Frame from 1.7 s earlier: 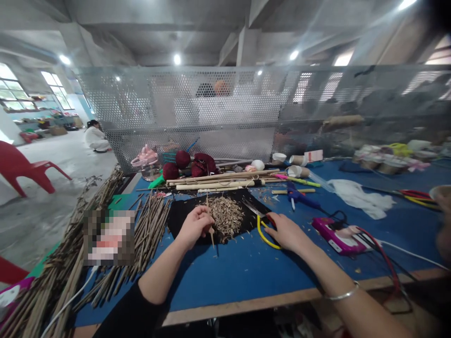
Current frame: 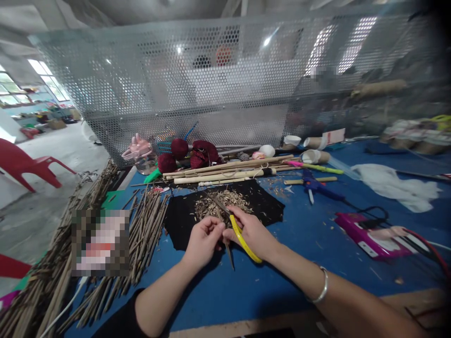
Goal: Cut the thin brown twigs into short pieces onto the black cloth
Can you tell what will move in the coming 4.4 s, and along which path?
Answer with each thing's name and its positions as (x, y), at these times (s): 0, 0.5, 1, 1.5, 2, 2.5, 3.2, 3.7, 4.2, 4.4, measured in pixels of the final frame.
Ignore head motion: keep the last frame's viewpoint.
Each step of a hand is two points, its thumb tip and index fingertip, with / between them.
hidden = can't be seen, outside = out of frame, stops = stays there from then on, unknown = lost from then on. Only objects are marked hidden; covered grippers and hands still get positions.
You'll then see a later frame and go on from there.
thin brown twig: (228, 244) (226, 244) (224, 243) (223, 240) (220, 240) stops
left hand: (226, 223)/(223, 229) (223, 222)/(220, 227) (223, 221)/(221, 226) (221, 220)/(220, 224) (218, 217)/(217, 221) (220, 218)/(221, 221) (223, 221)/(223, 228) stops

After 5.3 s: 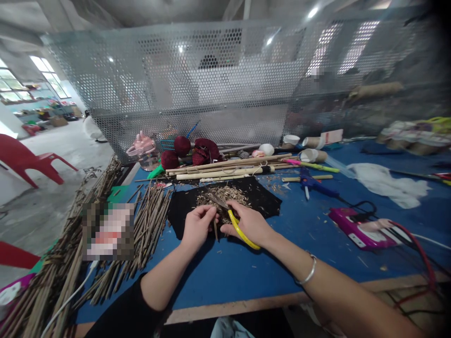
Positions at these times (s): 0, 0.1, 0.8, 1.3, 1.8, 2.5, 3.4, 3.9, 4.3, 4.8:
scissors with yellow and red handles: (230, 214) (230, 214) (234, 213) (233, 210) (231, 212) (232, 215) (275, 188) (249, 196) (228, 204) (221, 198)
thin brown twig: (215, 226) (217, 228) (218, 227) (219, 224) (218, 220) (218, 221) (206, 196) (201, 188) (207, 198) (208, 195)
left hand: (217, 208)/(218, 210) (218, 209)/(220, 211) (223, 213)/(226, 218) (223, 212)/(224, 217) (221, 211)/(223, 213) (222, 213)/(225, 220) (206, 204)/(210, 206) (208, 194)/(207, 189) (207, 198)/(207, 193) (209, 200)/(210, 193)
right hand: (222, 227)/(225, 206) (222, 228)/(224, 207) (224, 222)/(227, 206) (225, 218)/(228, 206) (223, 225)/(225, 201) (221, 226)/(225, 203) (267, 176)/(272, 180) (238, 191)/(237, 200) (219, 213)/(227, 203) (212, 207)/(222, 193)

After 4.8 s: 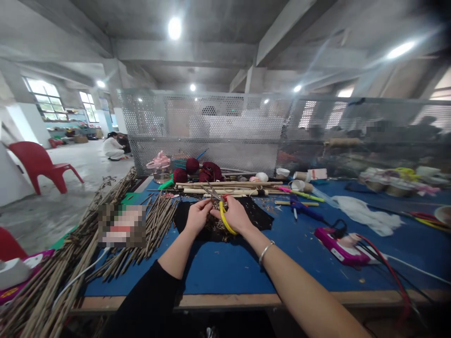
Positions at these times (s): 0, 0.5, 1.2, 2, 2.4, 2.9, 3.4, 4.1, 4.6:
left hand: (212, 203)/(213, 200) (213, 204)/(214, 202) (210, 204)/(211, 202) (215, 206)/(217, 204) (215, 207)/(217, 205) (213, 206)/(215, 206) (216, 206)/(217, 211) stops
right hand: (214, 213)/(223, 202) (217, 214)/(226, 211) (218, 214)/(227, 215) (216, 215)/(227, 215) (216, 217)/(227, 213) (218, 214)/(228, 219) (215, 218)/(226, 212) stops

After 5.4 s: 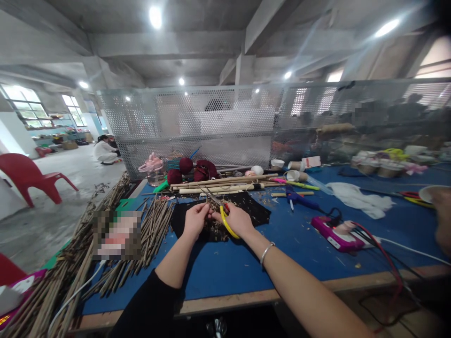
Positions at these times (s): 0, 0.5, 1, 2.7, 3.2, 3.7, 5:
scissors with yellow and red handles: (222, 208) (221, 210) (219, 211) hidden (246, 196) (249, 194) (229, 204)
left hand: (211, 205)/(212, 206) (214, 207)/(214, 212) (213, 206)/(213, 210) (210, 216)/(203, 218) (207, 208)/(197, 210) (205, 209)/(196, 210) (222, 211)/(208, 214)

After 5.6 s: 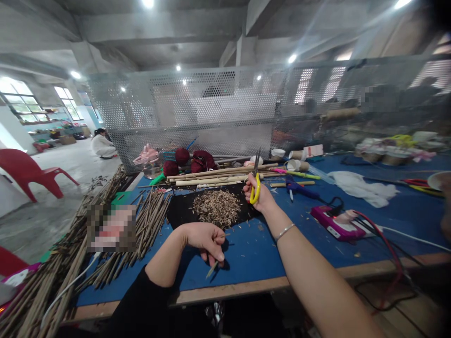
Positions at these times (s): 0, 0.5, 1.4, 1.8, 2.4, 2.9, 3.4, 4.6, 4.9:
scissors with yellow and red handles: (256, 179) (251, 184) (246, 185) (244, 184) (248, 182) (254, 178) (252, 179) (220, 202) (218, 203)
narrow green leaf: (212, 269) (221, 279) stops
short brown twig piece: hidden hidden hidden hidden (239, 215) (244, 215) hidden (207, 197) (205, 197)
left hand: (226, 257)/(215, 239) (227, 228)/(212, 223) (229, 222)/(216, 221) (227, 209)/(215, 213) (237, 226)/(232, 222) (238, 224)/(240, 225) (230, 211)/(230, 213) (207, 194)/(209, 194) (204, 195)/(206, 199)
right hand: (249, 172)/(249, 184) (242, 185)/(250, 189) (240, 186)/(246, 191) (239, 187)/(245, 192) (242, 183)/(248, 188) (246, 178)/(252, 185) (244, 179)/(250, 185) (214, 212)/(218, 200) (213, 215)/(217, 202)

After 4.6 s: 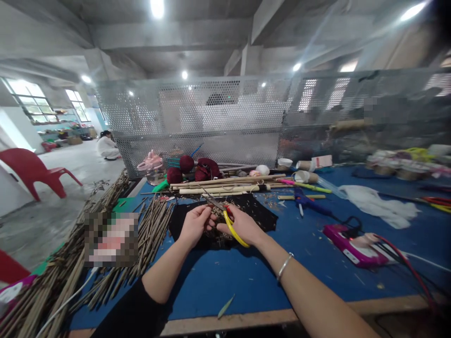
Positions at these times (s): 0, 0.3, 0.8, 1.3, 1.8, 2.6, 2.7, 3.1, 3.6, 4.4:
scissors with yellow and red handles: (225, 215) (224, 216) (223, 217) (223, 219) (223, 216) (228, 224) (227, 224) (227, 224) (226, 224) (230, 222)
left hand: (213, 207)/(214, 207) (210, 209)/(212, 212) (210, 210)/(213, 210) (210, 209)/(213, 213) (210, 209)/(213, 214) (216, 213)/(217, 220) (216, 214)/(217, 219) (214, 212)/(216, 222) (215, 212)/(215, 221) (212, 210)/(214, 213)
right hand: (220, 227)/(224, 213) (218, 229)/(222, 215) (216, 231)/(221, 216) (217, 233)/(220, 217) (216, 231)/(225, 216) (220, 239)/(228, 224) (219, 239)/(228, 224) (220, 238)/(228, 228) (221, 229)/(232, 228) (221, 230)/(234, 224)

